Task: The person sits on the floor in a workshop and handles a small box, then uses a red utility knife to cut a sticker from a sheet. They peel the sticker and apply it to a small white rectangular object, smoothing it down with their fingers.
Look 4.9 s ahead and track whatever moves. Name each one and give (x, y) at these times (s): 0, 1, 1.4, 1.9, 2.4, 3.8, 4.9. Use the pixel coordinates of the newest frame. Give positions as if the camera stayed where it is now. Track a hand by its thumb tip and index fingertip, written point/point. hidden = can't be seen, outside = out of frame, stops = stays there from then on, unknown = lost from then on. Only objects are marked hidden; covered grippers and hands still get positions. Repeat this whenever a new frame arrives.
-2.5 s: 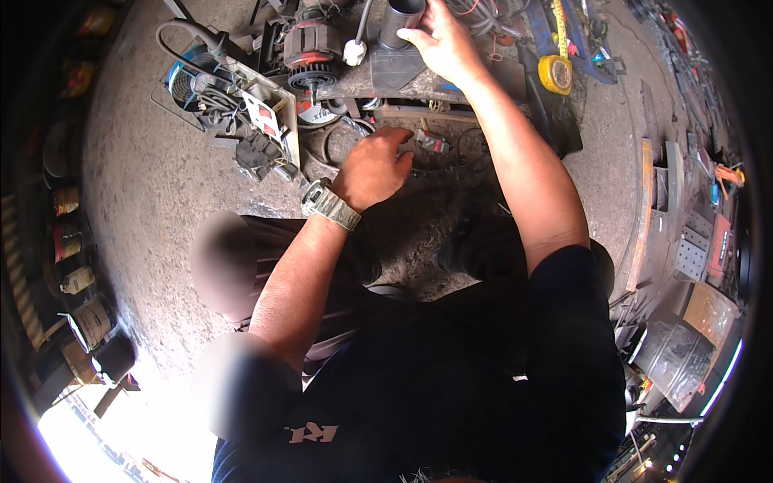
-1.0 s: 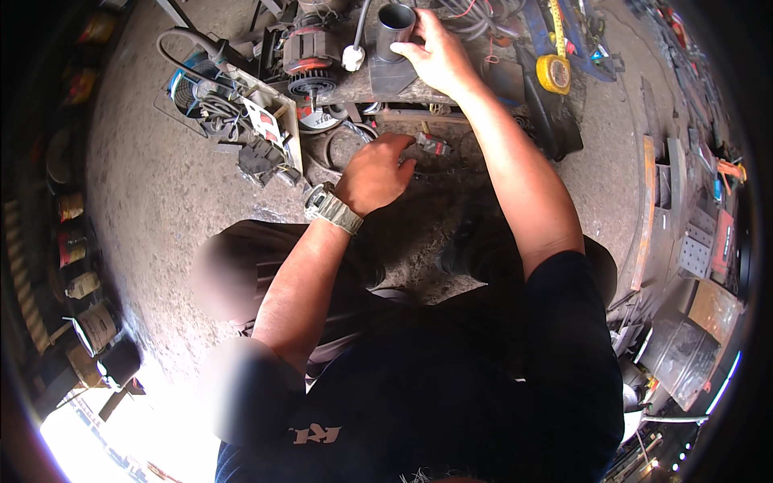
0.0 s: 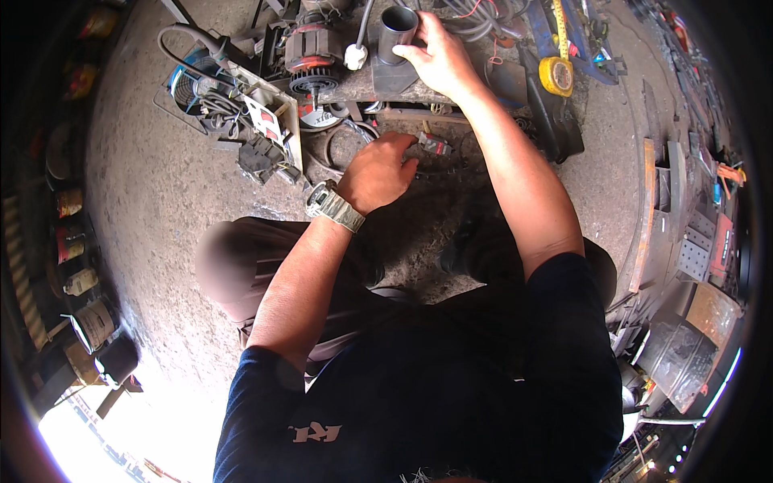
left hand: (412, 160)/(411, 140) (414, 163)/(414, 142) (414, 164)/(414, 144) (410, 177)/(409, 155) (383, 108)/(368, 95) (408, 100)/(370, 85) (406, 103)/(373, 85)
right hand: (397, 48)/(408, 14) (395, 51)/(409, 14) (394, 52)/(408, 18) (393, 58)/(410, 20) (413, 78)/(425, 61) (413, 89)/(419, 37) (402, 84)/(412, 46)

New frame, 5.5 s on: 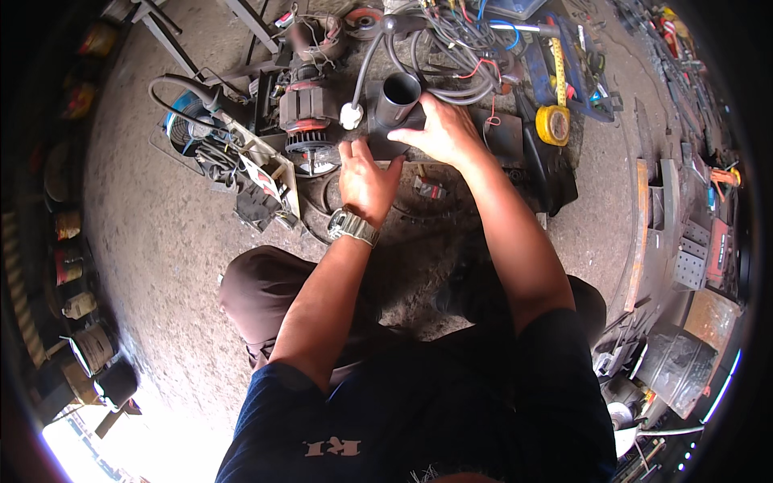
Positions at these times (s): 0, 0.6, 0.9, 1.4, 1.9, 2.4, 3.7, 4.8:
dark metal cylinder with perforated end cap: (397, 99) (394, 112) (400, 114) (400, 112) (395, 151) (412, 224) (370, 287) (395, 290)
left hand: (400, 159)/(367, 141) (395, 166)/(363, 145) (396, 169)/(365, 147) (399, 168)/(365, 146) (376, 166)/(363, 146) (364, 171)/(398, 167) (386, 260)/(367, 230) (425, 296)/(412, 268)
right hand: (396, 136)/(414, 98) (391, 148)/(413, 111) (393, 147)/(412, 112) (396, 136)/(403, 102) (402, 159)/(401, 119) (408, 231)/(413, 186) (427, 271)/(426, 251) (410, 261)/(411, 228)

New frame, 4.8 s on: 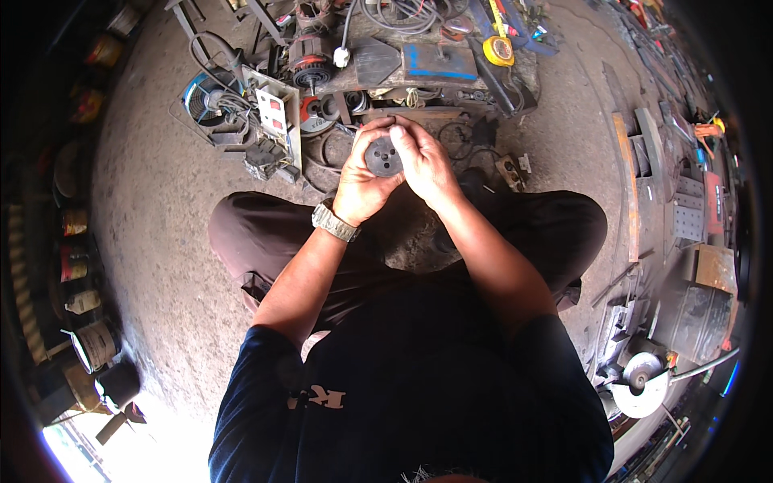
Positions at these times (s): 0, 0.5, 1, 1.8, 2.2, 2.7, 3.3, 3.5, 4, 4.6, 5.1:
dark metal cylinder with perforated end cap: (384, 157) (400, 165) (415, 173) (408, 159) (403, 157) (403, 151) (490, 77) (480, 51) (473, 42) stops
left hand: (412, 170)/(396, 132) (428, 198)/(429, 162) (429, 192)/(418, 155) (420, 180)/(416, 150) (418, 179)/(412, 147) (425, 172)/(412, 136) (428, 154)/(400, 113) (416, 153)/(391, 122) (419, 161)/(397, 127) (379, 183)/(368, 164) (371, 188)/(363, 175)
right hand: (393, 129)/(393, 117) (384, 132)/(391, 107) (420, 97)/(423, 88) (396, 166)/(412, 126) (394, 158)/(411, 123) (419, 167)/(419, 136) (462, 95)/(476, 79) (463, 67)/(477, 54) (459, 62)/(466, 50) (559, 152)/(566, 146) (456, 251)/(454, 249)

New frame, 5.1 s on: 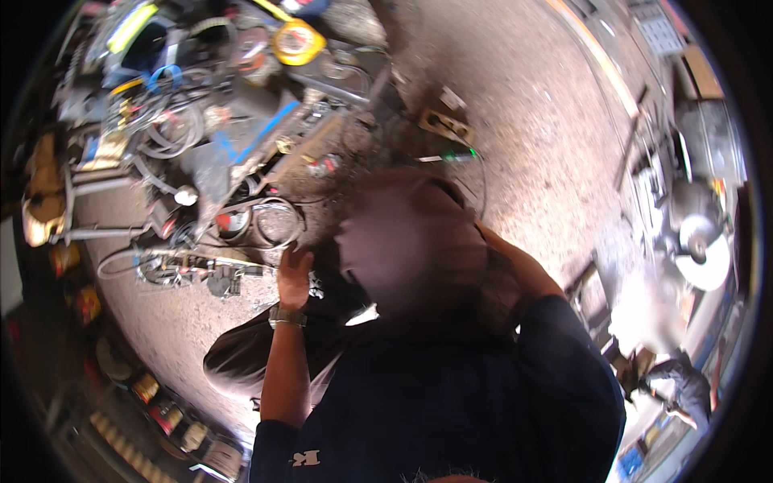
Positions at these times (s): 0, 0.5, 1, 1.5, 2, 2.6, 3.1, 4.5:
left hand: (312, 254)/(301, 241) (326, 248)/(319, 247) (238, 246)/(273, 212) (241, 240)/(257, 220) (352, 235)/(324, 197) (344, 240)/(322, 216) (337, 247)/(320, 225) (358, 264)/(349, 235)
right hand: (442, 235)/(440, 232) (485, 108)/(480, 94) (251, 281)/(226, 261) (291, 200)/(286, 198) (314, 196)/(280, 210) (260, 177)/(252, 170) (313, 188)/(306, 169) (306, 220)/(285, 185)

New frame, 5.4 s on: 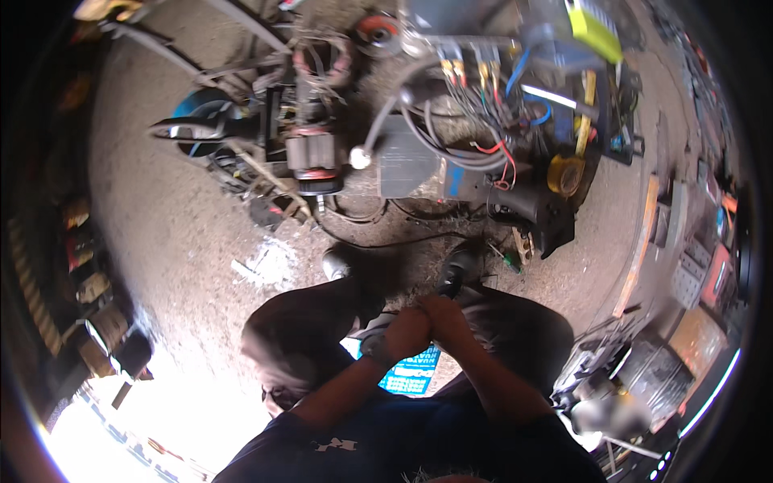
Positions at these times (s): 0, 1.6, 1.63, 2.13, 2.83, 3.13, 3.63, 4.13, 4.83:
left hand: (425, 334)/(427, 328) (203, 421)/(208, 413) (207, 426)/(212, 420) (219, 427)/(222, 414) (244, 423)/(238, 407) (242, 432)/(238, 417) (243, 444)/(243, 433) (235, 437)/(232, 421) (250, 445)/(245, 429)
right hand: (423, 321)/(419, 303) (604, 386)/(617, 351) (601, 385)/(614, 354) (608, 373)/(617, 354) (605, 353)/(613, 332) (614, 363)/(621, 339) (612, 369)/(620, 343) (616, 372)/(634, 335) (614, 363)/(623, 334)

